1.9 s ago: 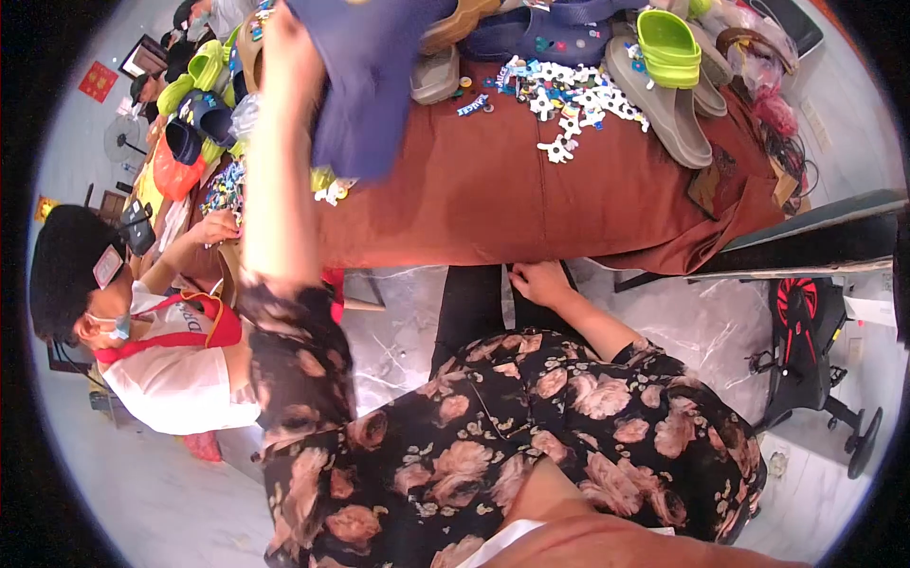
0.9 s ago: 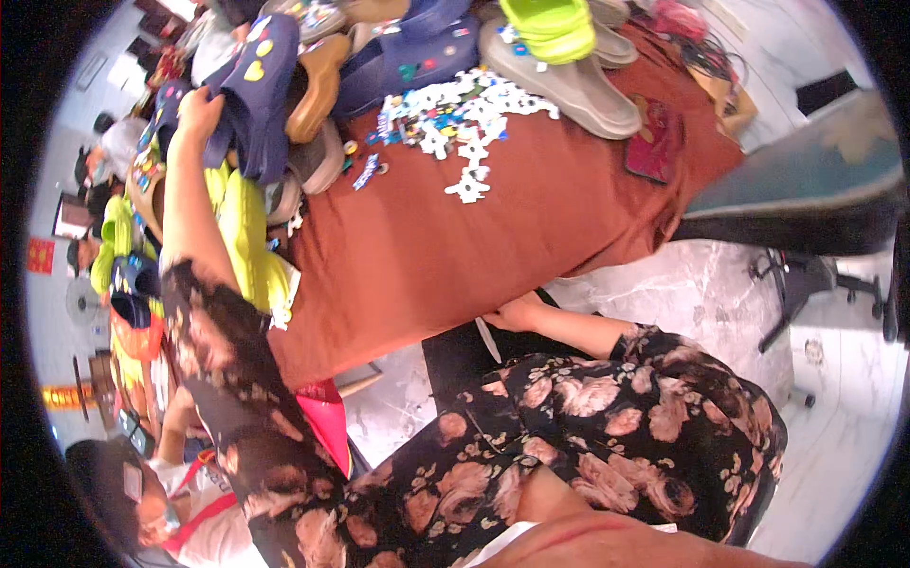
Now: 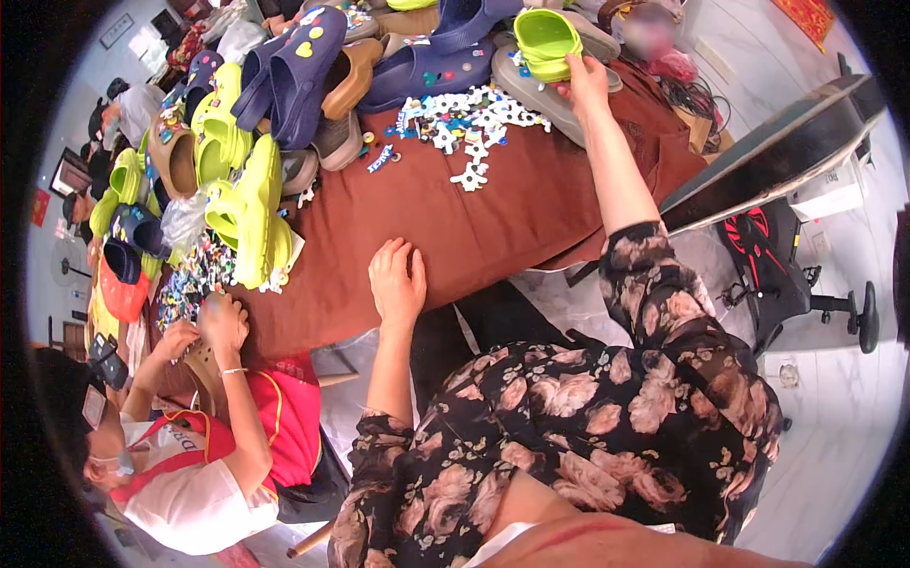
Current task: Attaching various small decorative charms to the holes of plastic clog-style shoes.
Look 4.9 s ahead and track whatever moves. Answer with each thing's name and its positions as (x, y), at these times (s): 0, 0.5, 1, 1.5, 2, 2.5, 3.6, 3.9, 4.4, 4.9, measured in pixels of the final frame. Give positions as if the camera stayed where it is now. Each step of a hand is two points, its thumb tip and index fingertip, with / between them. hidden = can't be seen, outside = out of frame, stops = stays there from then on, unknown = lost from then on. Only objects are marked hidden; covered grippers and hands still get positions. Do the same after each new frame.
pair of small lime green clogs: (547, 45) (494, 43) (399, 34) stops
navy clog: (472, 20) (472, 20) (472, 20) (466, 25) (472, 41) stops
gray clog: (537, 94) (537, 94) (537, 94) (537, 94) (560, 101) (567, 99) (411, 249) (364, 277) (354, 278) (348, 235)
gray clog: (600, 74) (600, 74) (600, 74) (600, 74) (555, 46) (552, 45) (469, 194) (407, 214) (404, 233) (404, 231)
right hand: (566, 55)/(583, 61) (510, 62)/(526, 42) (453, 64)/(461, 51) (458, 40)/(474, 44) (594, 76)/(589, 66) (593, 75)/(586, 60) (445, 222)/(429, 203) (406, 267)/(399, 240) (430, 211)/(436, 171) (427, 218)/(436, 190)

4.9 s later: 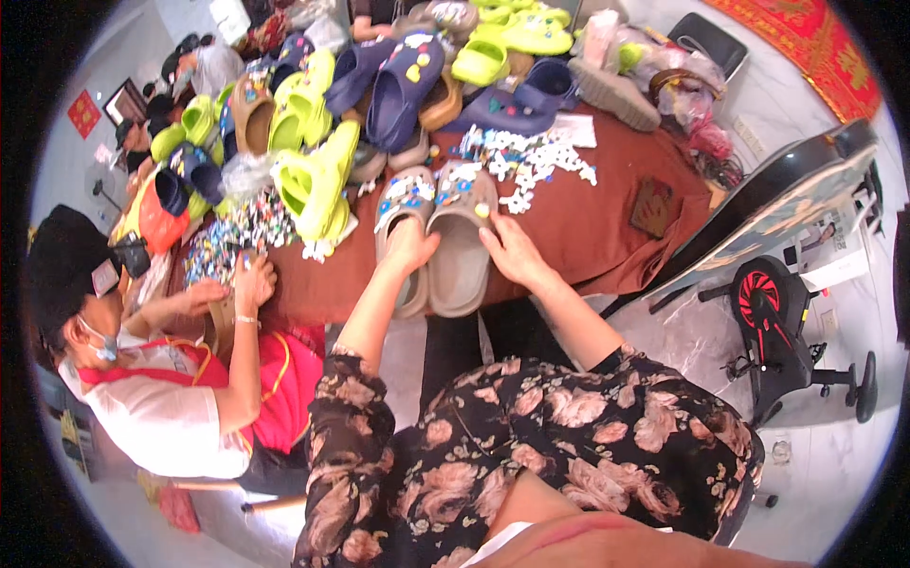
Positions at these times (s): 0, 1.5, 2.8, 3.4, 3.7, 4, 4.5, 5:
right hand: (480, 235)/(493, 213) (460, 177)/(476, 168) (442, 199)/(461, 191) (508, 153)/(515, 163) (472, 192)/(481, 188) (472, 191)/(495, 197) (457, 199)/(464, 190) (455, 179)/(463, 183)

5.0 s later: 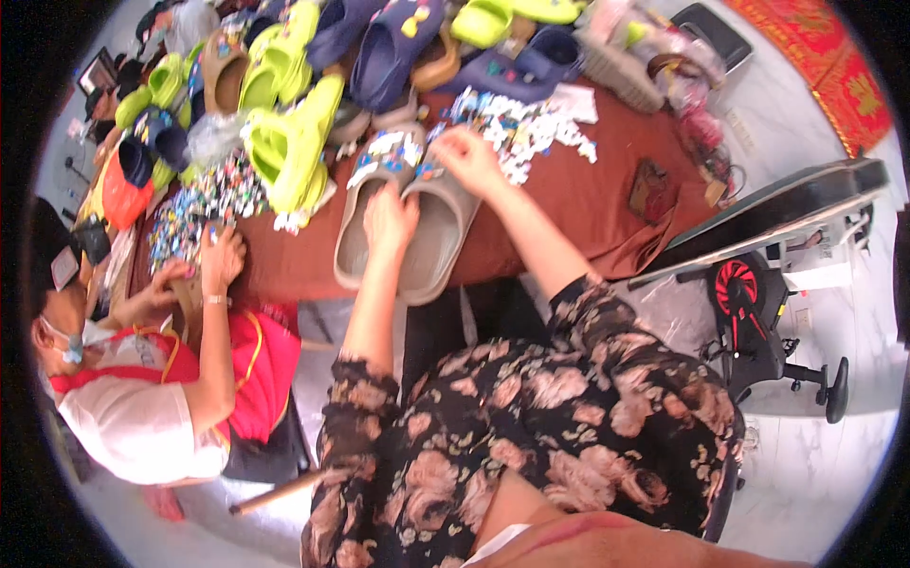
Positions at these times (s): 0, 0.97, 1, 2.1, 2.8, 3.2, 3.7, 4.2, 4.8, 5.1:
gray clog: (374, 196) (368, 199) (369, 199) (368, 202) (368, 210) (369, 209) (369, 211) (365, 211) (388, 242) (391, 245)
gray clog: (438, 224) (437, 218) (438, 216) (436, 215) (439, 231) (444, 225) (443, 226) (440, 227) (466, 258) (468, 263)
left hand: (416, 194)/(399, 196) (413, 197)/(396, 195) (414, 197)/(397, 195) (412, 200)/(399, 198) (420, 206)/(408, 203) (418, 206)/(404, 204) (421, 203)/(407, 205) (418, 208)/(402, 206) (444, 256)/(421, 235) (446, 257)/(422, 234)
right hand: (434, 148)/(442, 152) (417, 173)/(423, 169) (417, 175)/(422, 172) (443, 110)/(445, 121) (390, 161)/(417, 136) (388, 164)/(401, 144) (384, 155)/(393, 143) (388, 139)/(399, 139) (394, 241)/(405, 214) (393, 236)/(402, 213)

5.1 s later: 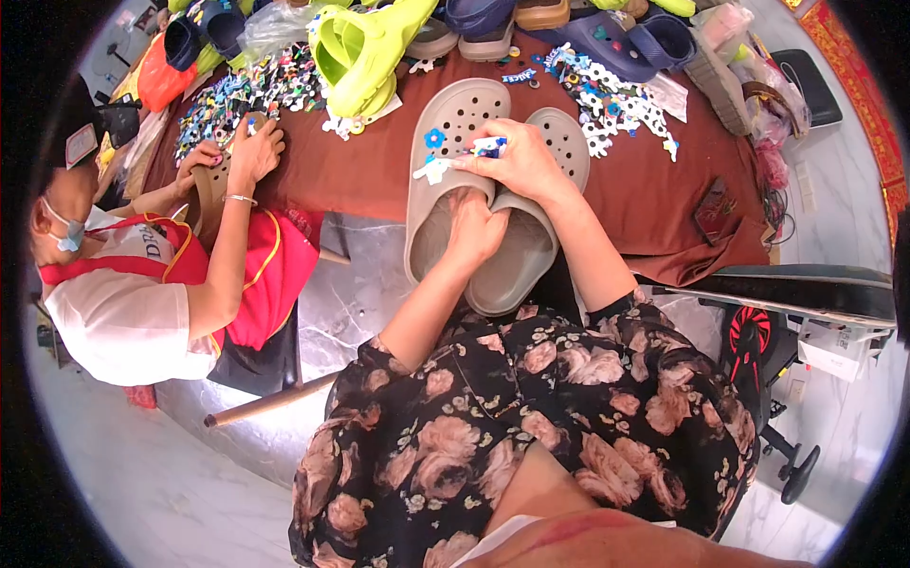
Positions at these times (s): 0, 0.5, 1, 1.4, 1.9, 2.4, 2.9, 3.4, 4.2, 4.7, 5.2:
gray clog: (451, 176) (452, 179) (455, 177) (449, 178) (447, 178) (448, 183) (446, 182) (447, 184) (450, 175) (414, 129) (429, 148)
gray clog: (526, 219) (523, 220) (531, 213) (526, 221) (526, 215) (526, 217) (524, 217) (526, 218) (519, 217) (478, 168) (486, 168)
left hand: (507, 206)/(486, 174) (502, 203)/(491, 172) (508, 208)/(489, 178) (512, 207)/(492, 177) (510, 204)/(495, 179) (510, 206)/(492, 182) (511, 204)/(492, 179) (508, 206)/(490, 182) (498, 201)/(485, 180) (457, 143)/(440, 136) (241, 450)/(365, 438)
right hand: (461, 169)/(476, 146) (468, 167)/(489, 154) (526, 95)/(541, 92) (489, 107)/(495, 90) (444, 146)/(442, 130) (442, 164)/(462, 152) (431, 170)/(450, 151) (438, 143)/(471, 142) (484, 154)/(486, 140) (495, 213)/(520, 161) (526, 183)/(531, 171)

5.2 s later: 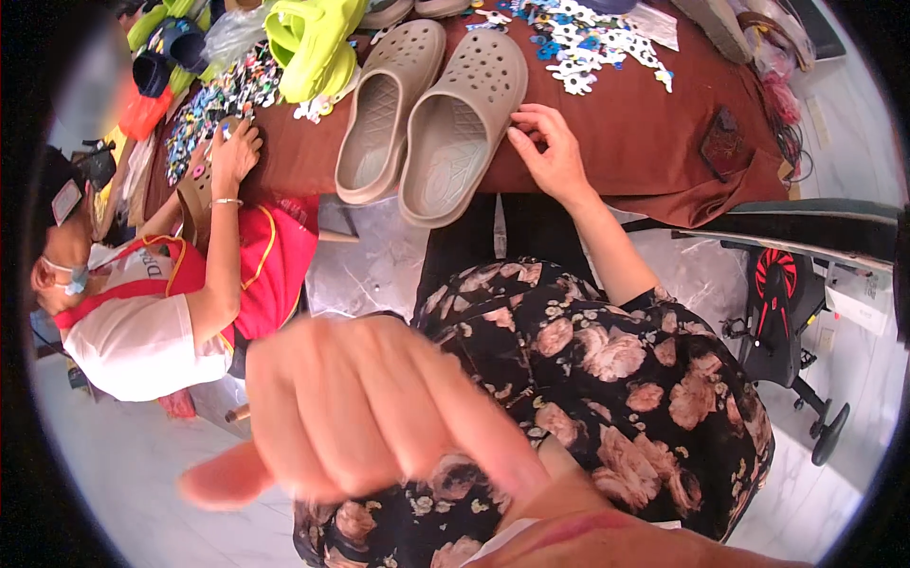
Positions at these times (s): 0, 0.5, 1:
left hand: (189, 495)/(327, 463) (189, 530)/(323, 511) (440, 158)/(448, 145)
right hand: (514, 135)/(518, 121) (506, 143)/(507, 133) (528, 99)/(531, 81)

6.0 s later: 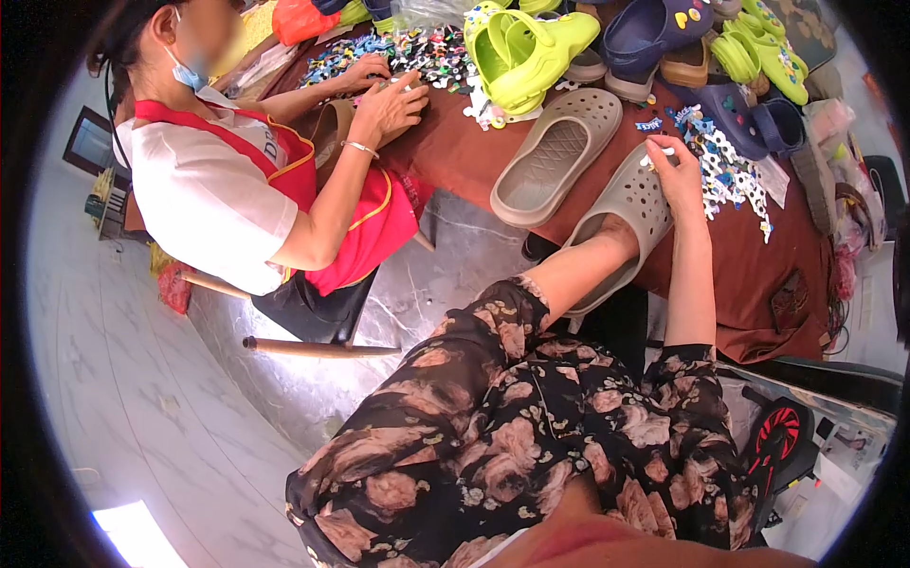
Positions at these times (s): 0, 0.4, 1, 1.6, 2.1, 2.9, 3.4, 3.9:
white and blue charm: (657, 156) (658, 156) (688, 175) (660, 171) (663, 174) (660, 171) (663, 176) (642, 148)
right hand: (650, 146)/(651, 143) (654, 147)/(652, 143) (707, 155)/(695, 147) (670, 165)/(681, 152) (673, 168)/(679, 155) (663, 175)/(664, 171) (660, 177)/(655, 170) (647, 157)/(652, 148)

